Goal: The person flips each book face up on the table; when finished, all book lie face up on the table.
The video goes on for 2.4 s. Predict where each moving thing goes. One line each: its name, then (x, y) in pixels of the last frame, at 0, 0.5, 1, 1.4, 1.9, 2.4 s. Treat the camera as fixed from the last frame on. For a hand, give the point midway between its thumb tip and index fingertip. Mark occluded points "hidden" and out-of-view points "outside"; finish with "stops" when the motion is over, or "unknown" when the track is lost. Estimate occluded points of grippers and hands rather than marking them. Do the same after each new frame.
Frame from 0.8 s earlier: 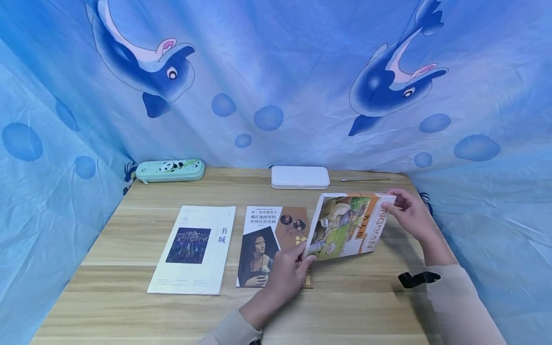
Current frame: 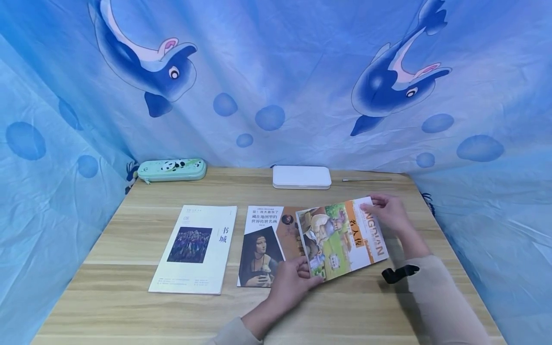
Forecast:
orange and white illustrated book: (342, 239) (338, 250) (340, 249) (341, 250) (342, 249) (349, 251)
left hand: (316, 279) (317, 285) (310, 261) (302, 241) (308, 243) (319, 267)
right hand: (362, 201) (345, 204) (356, 213) (370, 228) (373, 233) (370, 222)

